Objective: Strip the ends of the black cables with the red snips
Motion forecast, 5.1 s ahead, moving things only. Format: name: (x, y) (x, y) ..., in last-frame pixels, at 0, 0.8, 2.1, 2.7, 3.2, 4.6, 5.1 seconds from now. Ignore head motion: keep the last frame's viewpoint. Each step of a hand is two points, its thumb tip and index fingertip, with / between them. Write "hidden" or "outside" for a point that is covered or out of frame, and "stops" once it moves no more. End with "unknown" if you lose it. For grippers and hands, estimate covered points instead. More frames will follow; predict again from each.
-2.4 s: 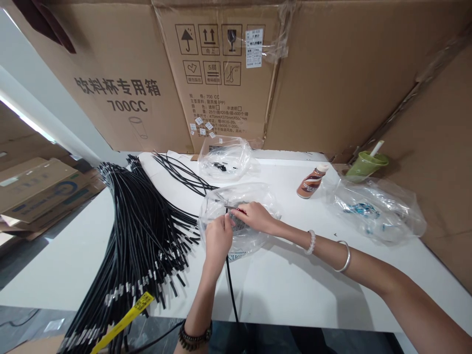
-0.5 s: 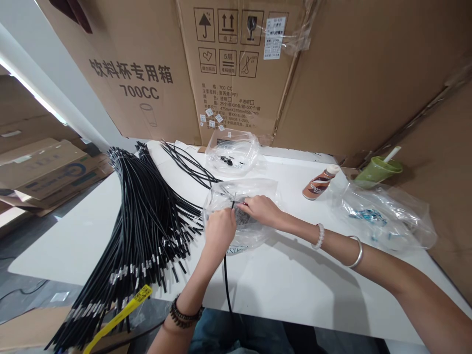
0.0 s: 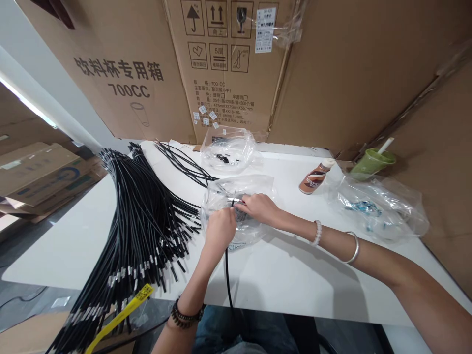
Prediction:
black cable: (226, 264) (224, 261) (223, 261) (223, 261) (223, 266) (223, 275) (223, 274)
red snips: (240, 201) (240, 203) (242, 204) (243, 205) (256, 202) (246, 200) (245, 199)
right hand: (235, 205)/(246, 207) (236, 208)/(246, 206) (236, 206)/(247, 209) (237, 209)/(246, 209) (247, 204)/(259, 214) (237, 204)/(253, 210) (237, 203)/(251, 207)

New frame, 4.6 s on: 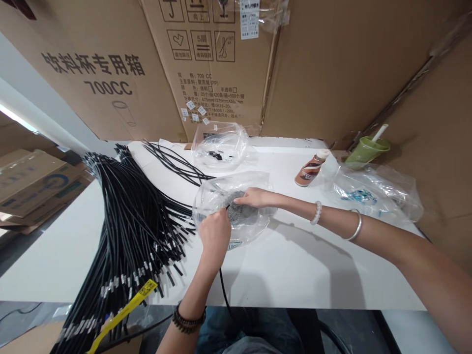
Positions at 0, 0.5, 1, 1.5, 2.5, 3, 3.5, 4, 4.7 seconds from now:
black cable: (221, 275) (221, 275) (222, 264) stops

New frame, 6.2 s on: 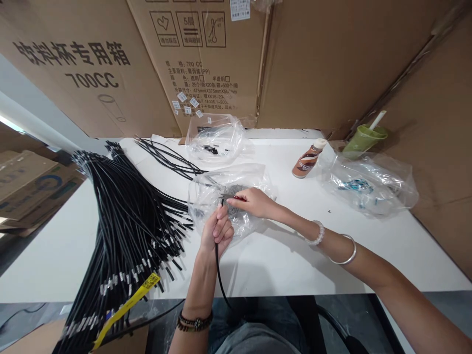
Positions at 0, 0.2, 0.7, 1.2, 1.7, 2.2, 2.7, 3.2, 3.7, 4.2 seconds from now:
black cable: (217, 255) (218, 255) (219, 253) (216, 253) (222, 254) (218, 272) (234, 237) (231, 261) (227, 259) (232, 253)
red snips: (235, 198) (235, 197) (237, 193) (234, 199) (232, 199) (252, 197) (261, 207) (275, 218) (273, 219) (275, 214)
left hand: (221, 205)/(217, 219) (221, 205)/(218, 220) (221, 203)/(218, 217) (218, 205)/(210, 224) (222, 207)/(217, 226) (224, 213)/(230, 233) (237, 243)/(240, 271) (236, 263)/(245, 252) (232, 263)/(241, 251) (229, 256)/(240, 236)
right hand: (226, 201)/(247, 206) (226, 201)/(248, 204) (229, 193)/(248, 200) (224, 201)/(243, 207) (223, 199)/(242, 207) (232, 205)/(238, 204) (234, 217)/(239, 220) (245, 234)/(243, 235) (244, 233)/(237, 238) (249, 231)/(247, 232)

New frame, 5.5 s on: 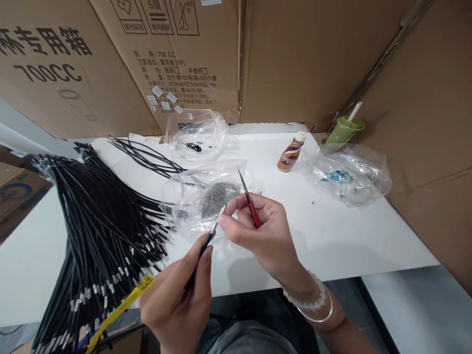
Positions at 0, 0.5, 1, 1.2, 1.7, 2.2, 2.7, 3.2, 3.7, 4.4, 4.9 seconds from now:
black cable: (202, 252) (201, 254) (201, 261) (195, 258) (194, 262) (196, 241) (198, 244) (199, 243) (203, 241) stops
red snips: (250, 203) (243, 210) (240, 246) (255, 214) (243, 216) (237, 231) (234, 229) (231, 225) (237, 226) (240, 225) (241, 227)
left hand: (207, 251)/(210, 236) (205, 253)/(210, 240) (205, 256)/(216, 261) (206, 248)/(206, 232) (207, 245)/(210, 231) (194, 243)/(214, 266) (195, 244)/(220, 265) (196, 245)/(217, 271) (203, 249)/(215, 270) (200, 246)/(215, 278) (201, 245)/(214, 283)
right hand: (217, 227)/(225, 219) (214, 225)/(222, 222) (202, 260)/(211, 243) (225, 216)/(225, 212) (214, 221)/(221, 228) (220, 244)/(234, 236) (217, 238)/(229, 230) (216, 235)/(231, 227) (221, 234)/(245, 230) (224, 234)/(245, 230) (226, 237)/(245, 231)

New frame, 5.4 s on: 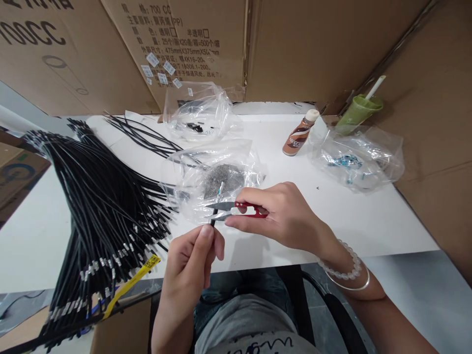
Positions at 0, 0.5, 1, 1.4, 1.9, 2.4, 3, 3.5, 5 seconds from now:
black cable: (212, 224) (202, 227) (201, 226) (204, 226) (210, 223) (221, 229) (223, 254) (223, 250) (226, 259)
red snips: (239, 209) (245, 210) (245, 209) (246, 206) (251, 206) (268, 195) (247, 224) (245, 240) (252, 236)
left hand: (210, 223)/(221, 262) (198, 227)/(189, 272) (201, 225)/(187, 268) (201, 226)/(190, 268) (208, 225)/(202, 265) (217, 230)/(213, 274) (225, 244)/(203, 279) (221, 246)/(199, 276) (228, 259)/(210, 295)
right hand: (225, 220)/(245, 218) (231, 218)/(251, 216) (231, 218)/(250, 216) (231, 214)/(250, 211) (235, 214)/(263, 214) (250, 210)/(265, 205) (255, 221)/(274, 220) (257, 237)/(274, 225) (270, 227)/(281, 238)

